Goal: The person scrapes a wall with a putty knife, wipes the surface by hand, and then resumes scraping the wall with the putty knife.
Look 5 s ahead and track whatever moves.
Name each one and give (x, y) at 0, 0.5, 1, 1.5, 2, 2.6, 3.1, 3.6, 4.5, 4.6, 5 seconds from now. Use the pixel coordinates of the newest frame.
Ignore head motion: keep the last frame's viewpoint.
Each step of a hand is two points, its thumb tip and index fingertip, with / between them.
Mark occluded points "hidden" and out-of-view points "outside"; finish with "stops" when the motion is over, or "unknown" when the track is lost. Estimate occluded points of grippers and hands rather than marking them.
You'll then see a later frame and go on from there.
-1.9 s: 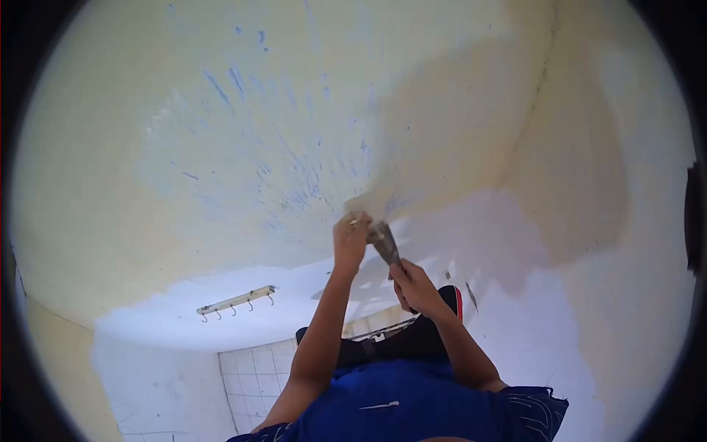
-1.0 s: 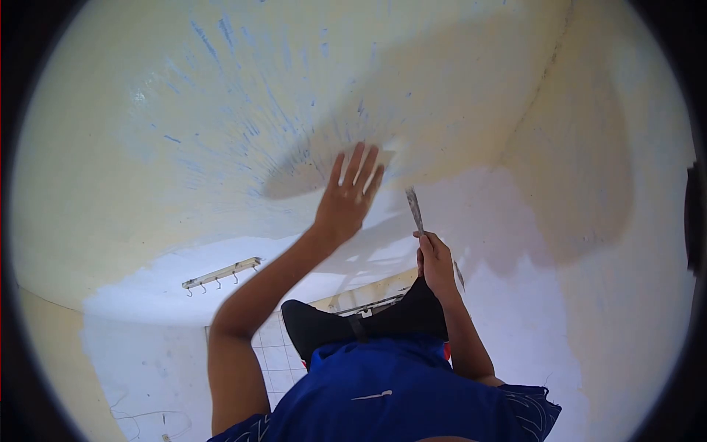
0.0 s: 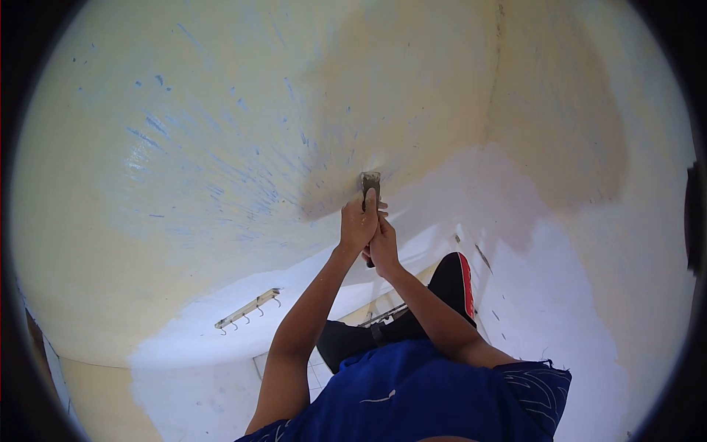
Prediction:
metal putty knife with dark handle: (371, 210) (371, 203) (374, 200) (379, 193) (382, 187) (378, 194) (380, 195) (386, 194) (393, 186) (387, 195) (394, 181)
left hand: (374, 190)/(378, 200) (374, 179)/(378, 199) (376, 176)/(380, 196) (381, 171)/(385, 192) (381, 165)/(385, 185) (381, 171)/(384, 192) (381, 172)/(386, 191) (385, 172)/(390, 191) (395, 162)/(398, 184) (389, 172)/(390, 190) (397, 160)/(397, 180)
right hand: (372, 214)/(363, 224) (370, 208)/(362, 217) (374, 203)/(365, 212) (377, 199)/(367, 204) (375, 193)/(369, 193) (371, 203)/(365, 204) (376, 198)/(369, 200) (380, 202)/(374, 201) (387, 196)/(381, 190) (382, 202)/(379, 191) (387, 193)/(385, 180)

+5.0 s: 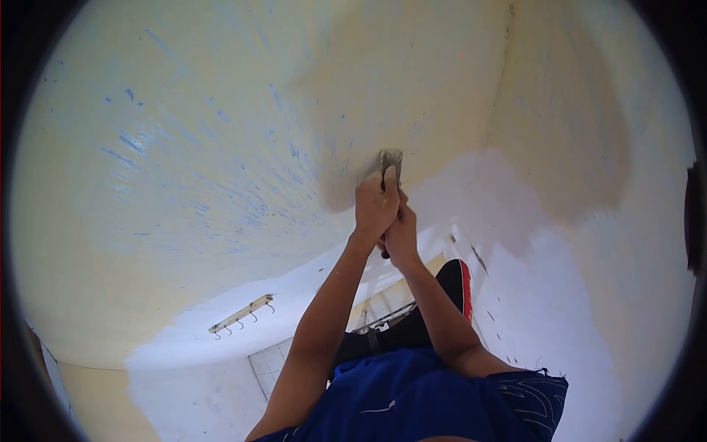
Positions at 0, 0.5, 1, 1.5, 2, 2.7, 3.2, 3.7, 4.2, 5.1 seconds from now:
metal putty knife with dark handle: (391, 191) (390, 192) (387, 197) (379, 204) (372, 210) (365, 199) (370, 205) (370, 214) (371, 205) (371, 219)
left hand: (394, 169)/(395, 191) (390, 171)/(390, 188) (380, 183)/(388, 201) (374, 188)/(383, 205) (365, 198)/(374, 218) (357, 188)/(369, 209) (361, 195)/(373, 213) (362, 203)/(372, 221) (363, 192)/(374, 211) (364, 207)/(374, 227)
right hand: (383, 203)/(382, 189) (382, 202)/(380, 189) (387, 212)/(386, 200) (377, 220)/(378, 203) (370, 226)/(372, 208) (362, 219)/(363, 203) (364, 225)/(363, 214) (366, 230)/(365, 217) (366, 222)/(366, 210) (368, 233)/(367, 222)

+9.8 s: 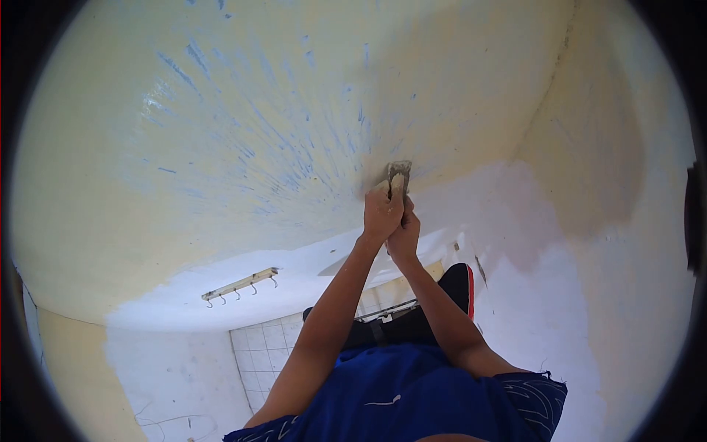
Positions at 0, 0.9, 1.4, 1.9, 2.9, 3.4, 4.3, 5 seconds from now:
metal putty knife with dark handle: (402, 192) (398, 200) (397, 203) (396, 203) (394, 218) (393, 223) (386, 225) (386, 216)
left hand: (399, 179)/(399, 199) (396, 186)/(399, 208) (394, 188)/(401, 207) (393, 189)/(400, 209) (393, 206)/(397, 220) (390, 211)/(397, 226) (383, 214)/(389, 228) (384, 207)/(389, 221)
right hand: (386, 213)/(384, 203) (384, 217)/(383, 213) (390, 216)/(396, 200) (388, 219)/(393, 204) (387, 230)/(391, 219) (389, 235)/(392, 226) (380, 238)/(387, 225) (379, 232)/(387, 218)

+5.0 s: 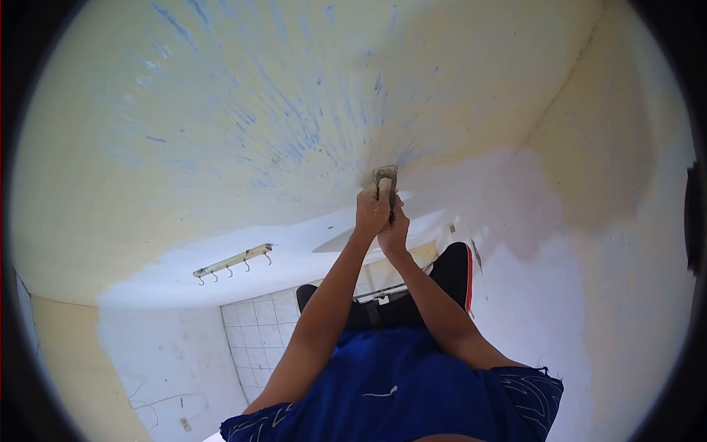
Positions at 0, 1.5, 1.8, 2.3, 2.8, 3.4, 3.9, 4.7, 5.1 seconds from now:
metal putty knife with dark handle: (390, 193) (390, 184) (386, 207) (387, 199) (390, 193) (395, 191) (390, 192) (390, 255) (384, 254)
left hand: (389, 185)/(392, 200) (388, 171)/(392, 189) (383, 195)/(391, 209) (382, 187)/(392, 201) (386, 183)/(389, 199) (392, 178)/(398, 195) (384, 179)/(392, 196) (331, 229)/(347, 229) (409, 267)/(415, 252)
right hand: (382, 211)/(390, 196) (373, 202)/(386, 182) (377, 223)/(386, 207) (381, 213)/(387, 198) (379, 211)/(389, 194) (383, 206)/(391, 191) (381, 208)/(390, 190) (392, 265)/(404, 266) (396, 268)/(396, 259)

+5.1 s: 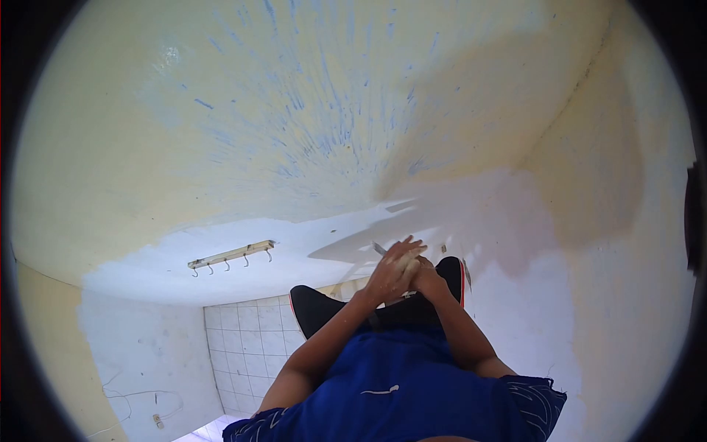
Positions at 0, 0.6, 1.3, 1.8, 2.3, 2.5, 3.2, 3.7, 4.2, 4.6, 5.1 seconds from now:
metal putty knife with dark handle: (387, 255) (389, 230) (376, 260) (383, 265) (350, 258) (336, 254) (292, 230) (261, 208) (255, 200) stops
left hand: (415, 264)/(420, 251) (361, 260)/(361, 257) (404, 271)/(389, 249) (369, 257)/(363, 253) (335, 246)/(334, 242) (325, 242)/(326, 241) (265, 211)/(282, 211) (233, 189)/(251, 195) (226, 183)/(245, 187) (228, 183)/(248, 189) (227, 183)/(249, 192)
right hand: (397, 269)/(398, 261) (391, 246)/(397, 245) (392, 279)/(394, 265) (391, 278)/(397, 270) (354, 275)/(357, 260) (348, 272)/(346, 256) (305, 253)/(309, 261) (276, 231)/(277, 226) (271, 224)/(271, 201) (269, 227)/(270, 201) (272, 227)/(273, 206)

